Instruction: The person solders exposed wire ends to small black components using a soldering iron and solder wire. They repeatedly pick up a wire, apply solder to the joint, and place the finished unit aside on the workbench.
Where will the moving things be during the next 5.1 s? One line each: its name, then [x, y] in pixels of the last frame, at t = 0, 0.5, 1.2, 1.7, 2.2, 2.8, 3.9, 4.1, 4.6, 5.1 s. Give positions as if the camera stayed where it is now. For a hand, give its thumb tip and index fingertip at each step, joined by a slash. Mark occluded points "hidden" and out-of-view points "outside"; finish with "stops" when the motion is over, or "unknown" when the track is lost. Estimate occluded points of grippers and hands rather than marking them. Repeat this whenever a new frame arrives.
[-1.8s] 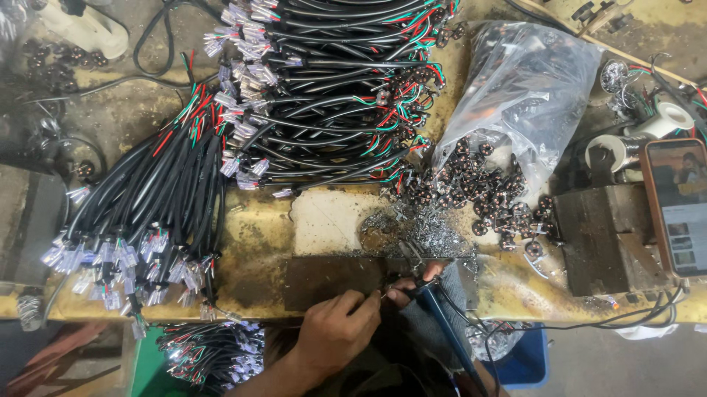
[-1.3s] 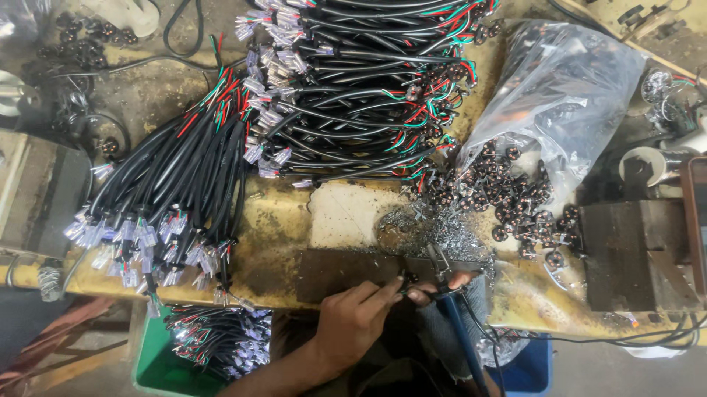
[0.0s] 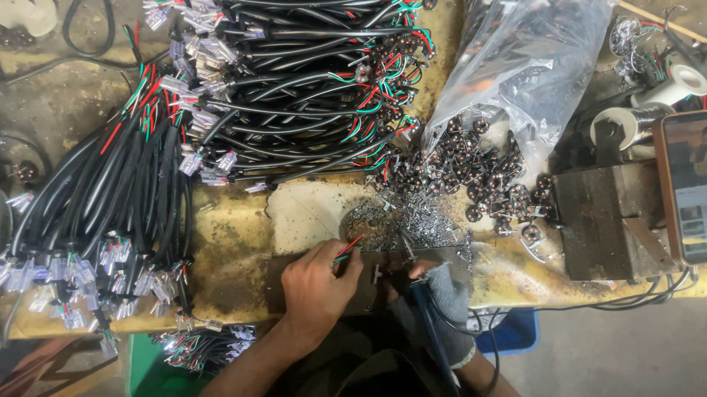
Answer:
blue soldering iron: [425, 307] [444, 327] [425, 341] [430, 342] [443, 336] [432, 340] [412, 340] [440, 321] [427, 309] [424, 306]
black cable with colored wire ends: [338, 260] [349, 295] [363, 290] [364, 290] [364, 287] [365, 289] [365, 289] [366, 288] [359, 292] [336, 268]
small round black component: [379, 273] [379, 273] [379, 273] [379, 273] [379, 273] [379, 273] [379, 273] [379, 273] [395, 270] [360, 268]
left hand: [356, 252]/[345, 253] [373, 288]/[365, 283] [376, 285]/[366, 279] [379, 288]/[367, 281] [378, 287]/[367, 279] [376, 283]/[365, 282] [379, 286]/[366, 283] [378, 289]/[368, 281] [373, 280]/[371, 274] [350, 253]/[344, 256]
right hand: [395, 291]/[414, 279] [413, 303]/[426, 293] [413, 313]/[408, 321] [415, 308]/[416, 307] [424, 300]/[424, 305] [419, 308]/[416, 317] [404, 328]/[399, 315] [400, 298]/[411, 297] [389, 279]/[412, 274] [380, 281]/[406, 273]

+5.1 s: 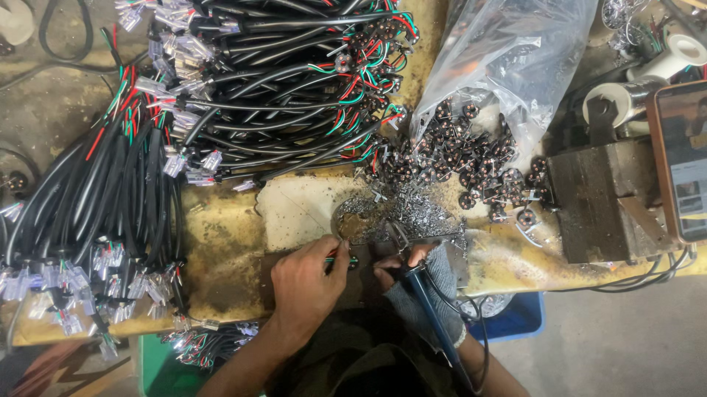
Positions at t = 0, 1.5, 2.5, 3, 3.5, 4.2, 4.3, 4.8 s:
blue soldering iron: [422, 296] [408, 301] [413, 306] [436, 323] [437, 324] [439, 325] [431, 329] [438, 323]
black cable with colored wire ends: [331, 262] [351, 289] [353, 286] [354, 284] hidden hidden hidden hidden
small round black component: [355, 261] [383, 267] [373, 272] [367, 275] stops
left hand: [345, 246]/[339, 250] [369, 269]/[366, 264] [364, 275]/[358, 268] stops
right hand: [378, 272]/[403, 263] [397, 279]/[400, 273] [400, 276]/[399, 272] [401, 299]/[401, 300] [409, 301]/[411, 302] [411, 293]/[415, 295] [405, 301]/[411, 297] [414, 295]/[417, 291]

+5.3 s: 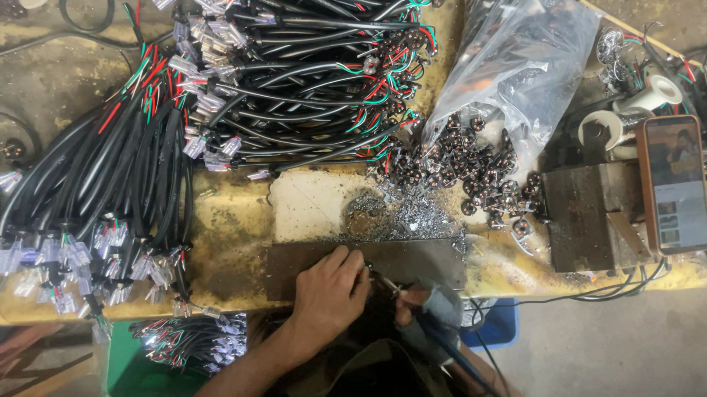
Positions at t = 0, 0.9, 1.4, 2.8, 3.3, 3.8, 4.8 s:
blue soldering iron: [430, 325] [449, 240] [453, 268] [426, 286] [418, 284] [438, 286] [438, 293]
black cable with colored wire ends: hidden hidden hidden hidden [342, 289] [306, 173] [317, 176]
small round black component: [369, 268] [371, 268] [373, 264] hidden [379, 268] [391, 150] hidden
small round black component: hidden hidden [418, 258] hidden hidden hidden [403, 259]
left hand: [366, 272]/[357, 268] [366, 272]/[359, 267] [370, 272]/[363, 265] [383, 272]/[374, 273] [343, 312]/[329, 297] [241, 200]/[215, 192] [355, 314]/[342, 320]
right hand: [403, 306]/[410, 296] [430, 209]/[439, 205] [424, 246]/[441, 236] [388, 271]/[407, 256] [387, 268]/[411, 257] [404, 267]/[420, 260] [392, 272]/[399, 257]

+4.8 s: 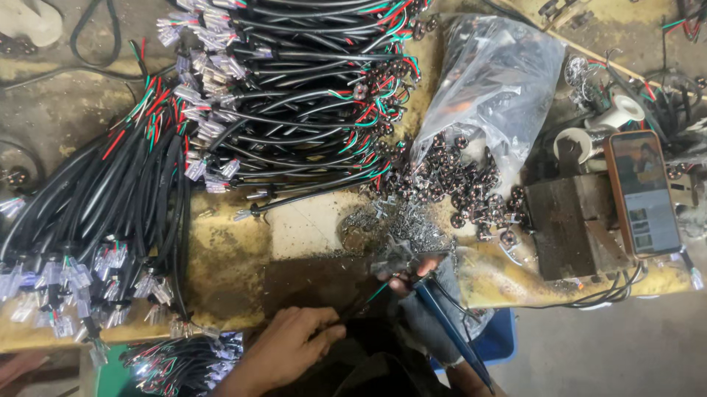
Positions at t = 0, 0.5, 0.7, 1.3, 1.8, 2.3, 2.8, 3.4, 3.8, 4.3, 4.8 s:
blue soldering iron: [433, 307] [424, 305] [426, 306] [420, 313] [416, 312] [403, 309] [440, 339] [430, 355] [435, 351] [440, 341] [427, 348]
black cable with colored wire ends: [351, 313] [342, 303] [341, 303] [339, 302] [337, 298] [332, 270] [346, 294] [350, 294] [353, 293] [357, 294] [357, 298]
small round black component: [398, 273] [378, 269] [378, 270] [378, 270] [377, 270] [377, 279] stops
left hand: [352, 329]/[340, 336] [363, 292]/[364, 281] [367, 293]/[365, 282] [364, 292]/[362, 285] [362, 285]/[355, 281] [350, 264]/[340, 262] [367, 287]/[360, 283] [370, 289]/[362, 285] stops
right hand: [387, 287]/[394, 272] [383, 283]/[411, 271] [381, 287]/[407, 273] [378, 284]/[386, 279] [375, 288]/[387, 282] [368, 292]/[388, 273] [407, 307]/[417, 304] [408, 321]/[408, 324] [409, 303]/[412, 303] [423, 310]/[422, 313] [407, 313]/[406, 323]

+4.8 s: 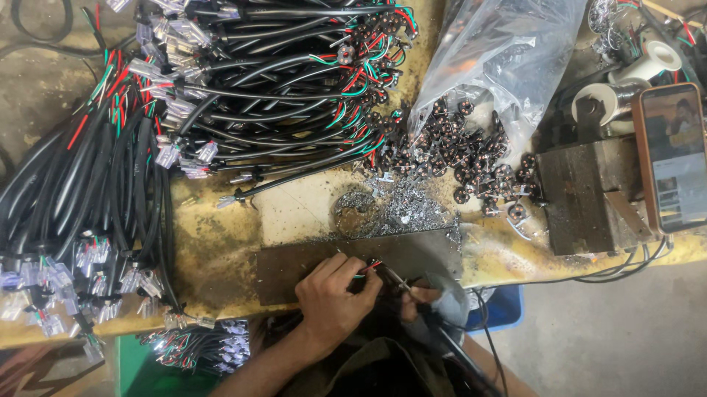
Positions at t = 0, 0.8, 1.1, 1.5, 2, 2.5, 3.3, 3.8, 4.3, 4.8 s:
blue soldering iron: [432, 322] [429, 327] [421, 321] [442, 316] [422, 324] [420, 326] [433, 300] [415, 298] [421, 285] [416, 286]
black cable with colored wire ends: [357, 279] [356, 280] [356, 279] [355, 281] [357, 282] [357, 282] [355, 280] [343, 281] stops
small round black component: [376, 265] [376, 265] [376, 265] [377, 267] [379, 269] [376, 269] [377, 266] [386, 259] [391, 261] [381, 263]
right hand: [411, 288]/[411, 297] [411, 294]/[420, 294] [395, 294]/[410, 288] [422, 295]/[434, 279] [404, 310]/[392, 299] [402, 314]/[387, 303] [387, 276]/[404, 267] [370, 271]/[384, 270] [373, 270]/[395, 256] [369, 265]/[386, 255]

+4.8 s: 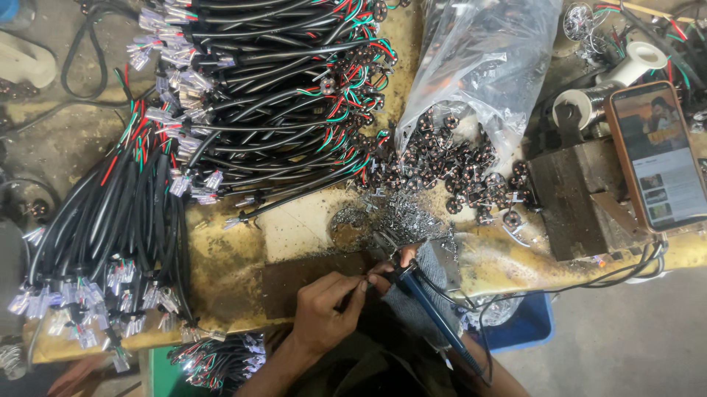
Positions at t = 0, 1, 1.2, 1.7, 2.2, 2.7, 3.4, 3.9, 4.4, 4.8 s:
blue soldering iron: [422, 298] [419, 297] [420, 296] [413, 299] [415, 298] [415, 298] [413, 298] [418, 309] stops
black cable with colored wire ends: [346, 298] [348, 298] [345, 298] [342, 294] [340, 294] [339, 294] [329, 275] [335, 271] [344, 306] [345, 292]
small round black component: [381, 276] [377, 275] [376, 274] [373, 277] [370, 275] [370, 273] [354, 257] [361, 260] [377, 282] [372, 278]
left hand: [364, 284]/[362, 281] [363, 283]/[361, 281] [363, 281]/[361, 278] [359, 280]/[356, 276] [360, 278]/[358, 273] [361, 279]/[359, 274] [339, 258]/[336, 262] [348, 255]/[337, 264] [369, 296]/[369, 293] [363, 285]/[356, 284]
right hand: [375, 278]/[391, 268] [375, 279]/[398, 264] [374, 277]/[400, 261] [373, 273]/[395, 263] [372, 272]/[397, 261] [371, 271]/[395, 259] [371, 273]/[393, 259] [374, 288]/[395, 278] [388, 295]/[394, 276] [378, 295]/[390, 272]

